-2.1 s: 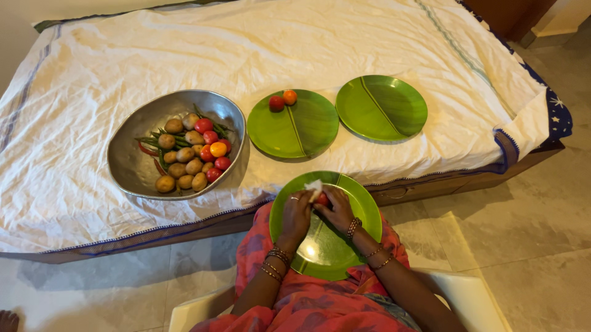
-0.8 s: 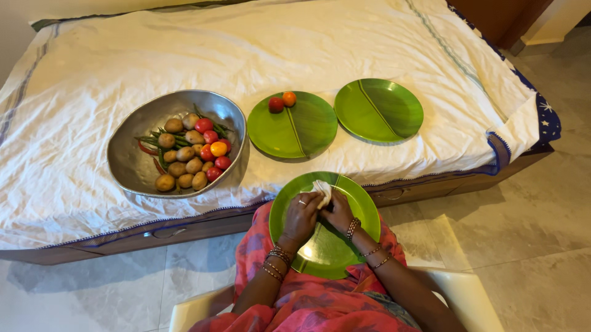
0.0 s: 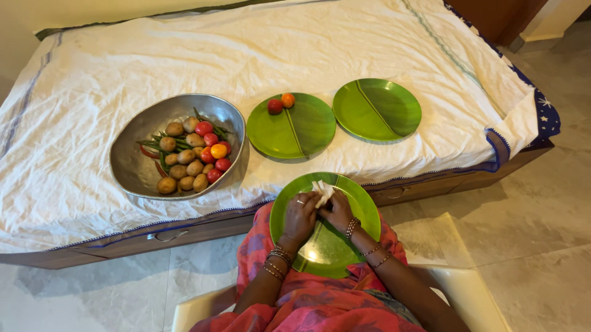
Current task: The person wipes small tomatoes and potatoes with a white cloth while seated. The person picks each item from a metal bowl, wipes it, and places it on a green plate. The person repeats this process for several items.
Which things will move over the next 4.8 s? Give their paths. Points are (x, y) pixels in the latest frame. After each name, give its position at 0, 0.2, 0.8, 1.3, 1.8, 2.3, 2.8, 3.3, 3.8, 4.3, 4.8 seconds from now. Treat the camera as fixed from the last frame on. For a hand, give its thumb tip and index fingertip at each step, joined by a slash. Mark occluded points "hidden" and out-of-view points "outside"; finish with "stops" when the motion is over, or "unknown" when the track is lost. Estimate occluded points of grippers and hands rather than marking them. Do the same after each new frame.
small white cloth: (322, 192) (315, 191) (326, 195) (308, 188) (316, 190) (321, 190) (325, 193) (326, 194) (318, 192) stops
left hand: (315, 208)/(319, 196) (310, 204)/(312, 191) (316, 210)/(322, 198) (306, 206)/(307, 194) (309, 206)/(314, 192) (314, 207)/(317, 193) (317, 210)/(322, 198) (316, 208)/(321, 198) (310, 204)/(313, 193) stops
right hand: (319, 209)/(322, 189) (317, 207)/(321, 190) (321, 214)/(320, 202) (314, 215)/(319, 189) (317, 215)/(321, 192) (321, 214)/(323, 190) (322, 212)/(326, 199) (323, 210)/(326, 198) (319, 212)/(325, 195) stops

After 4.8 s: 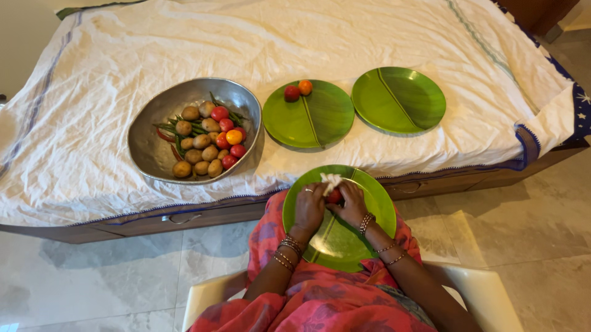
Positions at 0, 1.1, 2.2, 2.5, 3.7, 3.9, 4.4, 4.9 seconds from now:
red tomato: (333, 196) (335, 193) (336, 196) (339, 198) (336, 194) (334, 186) stops
small white cloth: (330, 182) (328, 181) (327, 186) (333, 187) (324, 181) (322, 175) (335, 175) (328, 169)
left hand: (321, 196)/(326, 183) (320, 197)/(323, 185) (323, 202)/(326, 189) (325, 202)/(329, 189) (320, 195)/(324, 186) (319, 187)/(321, 179) (327, 193)/(334, 178) (322, 184)/(326, 173)
right hand: (328, 206)/(336, 186) (329, 203)/(336, 181) (332, 206)/(335, 182) (330, 205)/(337, 187) (329, 204)/(336, 179) (327, 198)/(335, 171) (332, 197)/(337, 177) (330, 197)/(339, 171)

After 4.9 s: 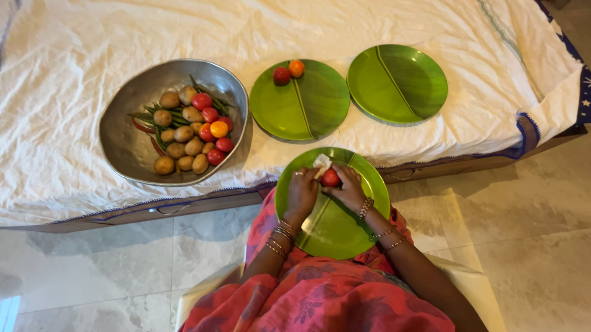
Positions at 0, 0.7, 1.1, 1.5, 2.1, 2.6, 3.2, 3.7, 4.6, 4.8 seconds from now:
red tomato: (330, 178) (330, 175) (330, 174) (332, 126) (311, 85) (310, 79) (304, 77) stops
yellow-orange tomato: (219, 129) (219, 129) (219, 129) (219, 129) (219, 129) (219, 129) (226, 122) (248, 113) hidden hidden
right hand: (323, 190)/(333, 163) (324, 188)/(330, 165) (324, 184)/(331, 162) (325, 137)/(336, 115) (310, 96)/(312, 75) (307, 87)/(316, 64) (235, 122)/(219, 120) (255, 124)/(247, 106) (322, 173)/(326, 159) (324, 177)/(325, 162)

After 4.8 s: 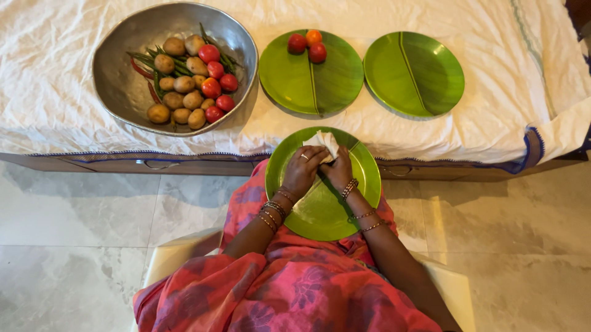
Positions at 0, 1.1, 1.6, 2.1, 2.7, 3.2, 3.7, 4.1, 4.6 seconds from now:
small white cloth: (323, 144) (318, 152) (313, 156) (323, 161) (327, 168) (314, 158) (312, 158) (327, 167) (311, 156)
left hand: (317, 162)/(326, 151) (311, 168)/(317, 156) (308, 169)/(316, 159) (313, 177)/(323, 167) (319, 184)/(329, 174) (306, 173)/(313, 162) (307, 172)/(315, 161) (316, 183)/(326, 172) (305, 172)/(311, 161)
right hand: (321, 163)/(325, 149) (317, 172)/(327, 154) (318, 174)/(325, 154) (320, 175)/(325, 158) (323, 178)/(327, 158) (314, 177)/(324, 159) (315, 176)/(324, 155) (319, 176)/(325, 159) (313, 177)/(322, 160)

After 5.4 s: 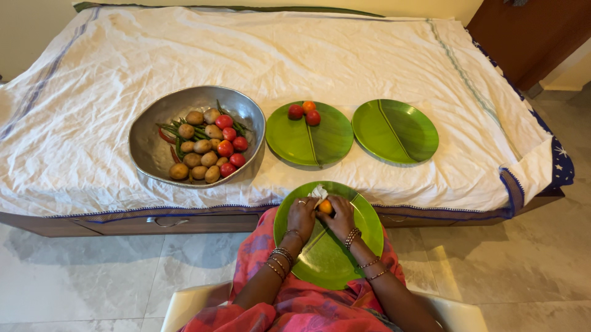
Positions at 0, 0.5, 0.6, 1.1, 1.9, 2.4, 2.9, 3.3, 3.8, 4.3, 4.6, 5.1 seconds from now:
small white cloth: (319, 194) (326, 196) (317, 194) (332, 201) (332, 204) (326, 199) (318, 196) (331, 199) (319, 194) stops
left hand: (313, 210)/(318, 198) (318, 210)/(324, 198) (313, 210)/(319, 197) (324, 216)/(333, 205) (324, 218)/(333, 208) (318, 214)/(325, 202) (312, 209)/(318, 198) (320, 212)/(328, 202) (314, 209)/(319, 197) stops

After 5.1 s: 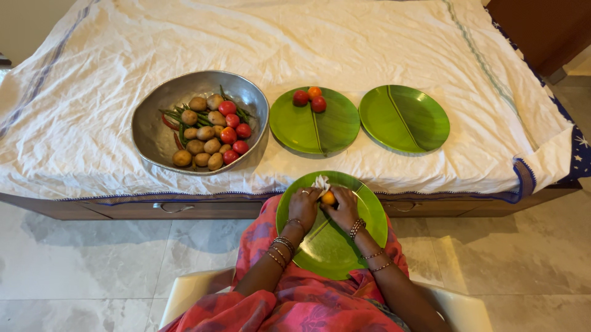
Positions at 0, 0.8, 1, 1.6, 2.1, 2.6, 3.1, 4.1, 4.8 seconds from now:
small white cloth: (320, 184) (321, 186) (331, 190) (320, 190) (329, 192) (323, 189) (319, 187) (330, 190) (322, 187)

